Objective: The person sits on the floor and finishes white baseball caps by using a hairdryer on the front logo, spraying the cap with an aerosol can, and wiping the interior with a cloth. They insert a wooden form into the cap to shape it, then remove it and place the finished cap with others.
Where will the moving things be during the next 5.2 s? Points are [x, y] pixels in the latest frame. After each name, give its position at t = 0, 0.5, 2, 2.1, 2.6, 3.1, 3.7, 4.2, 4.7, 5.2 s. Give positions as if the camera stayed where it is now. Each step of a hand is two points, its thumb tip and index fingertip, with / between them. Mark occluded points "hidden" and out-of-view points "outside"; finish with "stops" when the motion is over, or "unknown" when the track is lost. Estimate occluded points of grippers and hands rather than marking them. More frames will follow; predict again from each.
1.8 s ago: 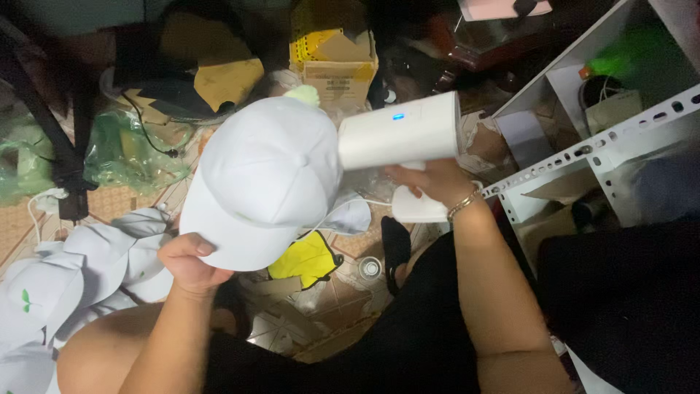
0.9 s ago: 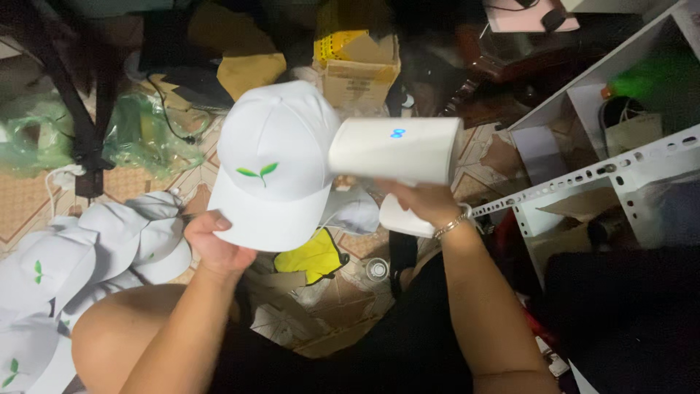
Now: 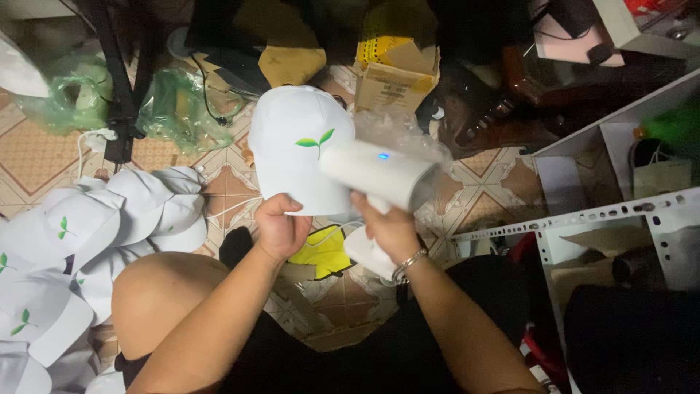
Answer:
white cap with green sprout logo: [301, 150] [299, 145] [205, 159] [202, 158] [274, 161] [387, 298] [354, 367] [457, 303] [461, 226] [327, 196]
white handheld dryer / steamer: [380, 188] [381, 183] [303, 197] [300, 200] [314, 218] stops
watermelon plush toy: hidden hidden hidden hidden hidden outside outside outside [308, 267] [271, 250]
brown patterned cloth: hidden hidden hidden hidden [221, 183] [303, 322] [284, 372] [271, 244] [290, 203] hidden
bright green cloth: hidden hidden hidden hidden [304, 184] [376, 335] [339, 373] [164, 255] [272, 207] [251, 209]
left hand: [294, 202]/[304, 171] [290, 204]/[301, 168] [190, 173]/[196, 161] [189, 174]/[193, 159] [252, 149]/[270, 145] outside/[418, 386] outside/[353, 393] [197, 373]/[162, 360] [286, 210]/[278, 207] [325, 243]/[315, 225]
right hand: [356, 194]/[362, 195] [354, 193]/[363, 198] [301, 218]/[311, 194] [304, 203]/[311, 194] [318, 177]/[325, 160] [440, 284]/[430, 274] [378, 340]/[377, 325] [512, 296]/[514, 291] [502, 287]/[502, 255] [355, 260]/[357, 240]

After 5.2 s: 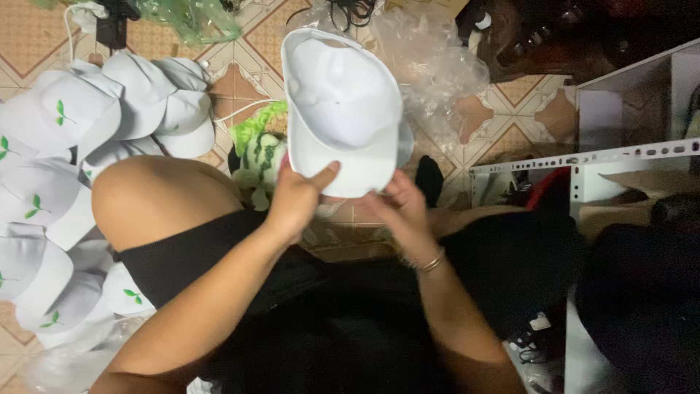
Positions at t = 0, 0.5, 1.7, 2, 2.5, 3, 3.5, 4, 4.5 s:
white cap with green sprout logo: [341, 113] [296, 47] [236, 232] [268, 231] [336, 171] [354, 153] [357, 151] [353, 155] [360, 142]
silver aerosol can: [404, 194] [402, 185] outside [606, 377] outside outside outside outside hidden
left hand: [335, 167]/[324, 147] [315, 102]/[312, 94] [205, 300]/[112, 293] [224, 286]/[225, 249] [302, 232]/[308, 142] [312, 225]/[330, 128] [308, 219]/[324, 121] [330, 239]/[352, 165] [375, 257]/[375, 179]
right hand: [366, 190]/[370, 169] [386, 198]/[403, 175] [505, 337]/[486, 260] [593, 295]/[570, 248] [444, 224]/[531, 190] [427, 203]/[475, 151] [428, 217]/[466, 170] [437, 209]/[485, 143] [438, 217]/[469, 160]

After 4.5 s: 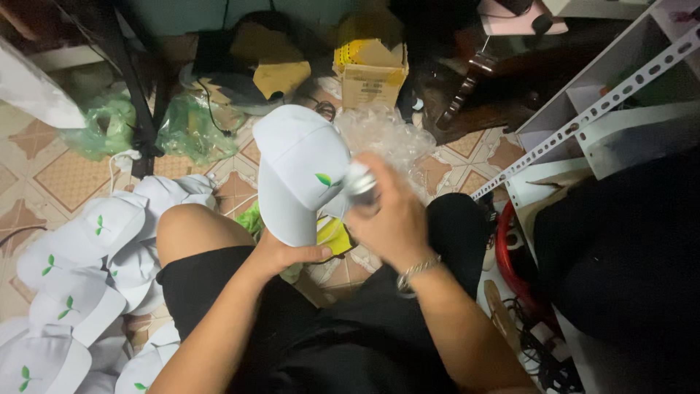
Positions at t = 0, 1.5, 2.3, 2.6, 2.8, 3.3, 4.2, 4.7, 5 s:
white cap with green sprout logo: [300, 172] [260, 150] [270, 158] [273, 160] [273, 151] [324, 244] [335, 276] stops
silver aerosol can: [362, 188] [357, 247] [337, 207] [337, 207] [337, 207] hidden hidden hidden hidden
brown cardboard shaping strip: hidden hidden hidden hidden [351, 269] [455, 248] [331, 278] [326, 275] [325, 298]
left hand: [326, 254]/[320, 199] [267, 156]/[249, 138] [292, 215]/[283, 160] [293, 212]/[290, 159] [296, 210]/[297, 154] [331, 326]/[363, 269] [327, 295]/[315, 275] [321, 316]/[308, 312] [323, 318]/[310, 316]
right hand: [356, 206]/[354, 158] [389, 248]/[418, 254] [307, 262]/[306, 256] [338, 286]/[340, 282] [357, 271]/[359, 264] [463, 247]/[451, 243] [361, 276]/[350, 259] [349, 280]/[339, 267] [342, 302]/[329, 296]

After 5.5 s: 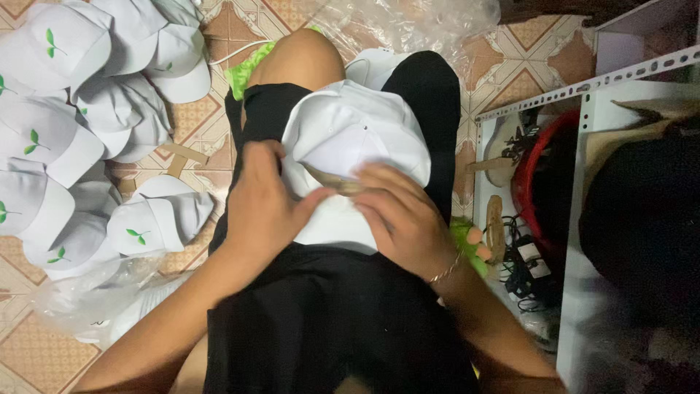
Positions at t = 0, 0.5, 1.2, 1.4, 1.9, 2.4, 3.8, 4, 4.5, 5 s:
white cap with green sprout logo: [352, 162] [355, 164] [354, 157] [351, 158] [347, 175] [352, 183] [353, 174] [342, 170] [325, 165] [314, 156]
brown cardboard shaping strip: [337, 183] [347, 180] [351, 180] [358, 184] [347, 189] [358, 180] [369, 173] hidden hidden hidden
left hand: [326, 188]/[280, 151] [307, 180]/[261, 150] [363, 198]/[374, 187] [360, 203]/[375, 186] [302, 150]/[265, 106] [302, 177]/[323, 154] [371, 223]/[353, 160] [396, 249]/[376, 157] [237, 177]/[287, 137] [212, 158]/[273, 128]
right hand: [364, 209]/[361, 193] [389, 184]/[435, 174] [393, 172]/[427, 148] [392, 178]/[420, 145] [397, 154]/[406, 123] [408, 171]/[392, 167] [425, 164]/[430, 152] [414, 179]/[412, 154] [419, 162]/[406, 138] [418, 143]/[378, 125]

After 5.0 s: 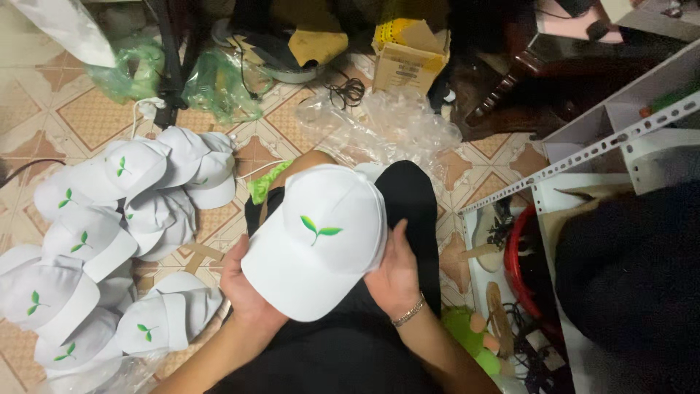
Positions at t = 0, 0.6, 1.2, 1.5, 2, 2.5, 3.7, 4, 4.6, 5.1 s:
white cap with green sprout logo: [317, 239] [187, 176] [63, 220] [86, 227] stops
second white cap: [370, 171] [370, 171] [370, 171] [370, 171] [370, 171] [370, 171] [392, 208] [362, 171] [312, 156] [351, 190]
left hand: [243, 239]/[288, 218] [147, 216]/[164, 194] [38, 245]/[60, 227] [81, 241]/[92, 241] [203, 116]/[202, 101] [259, 121]/[262, 115] [392, 197]/[400, 201] [360, 163]/[364, 168] [291, 132]/[310, 130] [345, 160]/[339, 146]
right hand: [397, 228]/[367, 216] [433, 207]/[431, 195] [454, 222]/[460, 217] [418, 206]/[420, 197] [319, 199]/[316, 192] [378, 207]/[384, 209] [413, 216]/[417, 209] [381, 187]/[413, 160] [323, 188]/[340, 178] [371, 196]/[373, 199]

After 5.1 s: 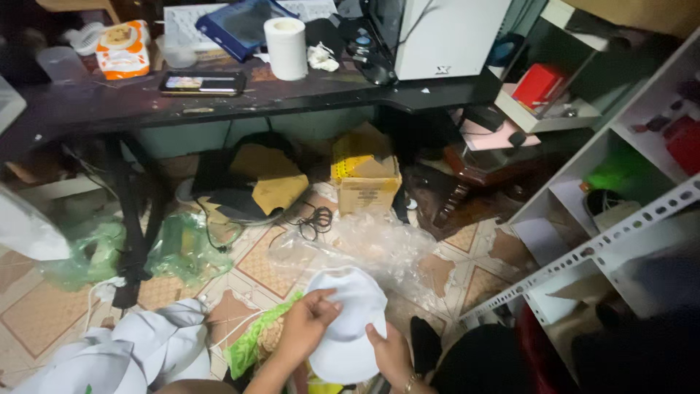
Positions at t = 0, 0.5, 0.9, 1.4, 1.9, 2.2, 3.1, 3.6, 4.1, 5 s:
watermelon plush toy: [275, 375] [275, 375] [275, 375] [278, 383] [305, 368] [420, 358] outside [289, 337] [183, 288] [247, 248]
brown patterned cloth: [273, 334] [273, 334] [273, 334] [273, 334] [273, 334] hidden hidden hidden [283, 332] [344, 311]
second white cap: [346, 324] [357, 303] [198, 265] [181, 289] [228, 241] [290, 280] outside outside [199, 307] [255, 284]
left hand: [336, 306]/[325, 289] [342, 323]/[333, 306] [222, 298]/[201, 289] [204, 300]/[184, 300] [234, 280]/[214, 272] [269, 315]/[260, 300] outside outside [178, 321]/[165, 323] [222, 287]/[212, 275]
right hand: [368, 326]/[370, 325] [384, 312]/[375, 312] [399, 322]/[389, 322] [282, 391]/[292, 356] [302, 374]/[315, 337] [423, 343]/[422, 298] outside [384, 377]/[383, 350] [299, 337]/[296, 325] [374, 281]/[365, 280]

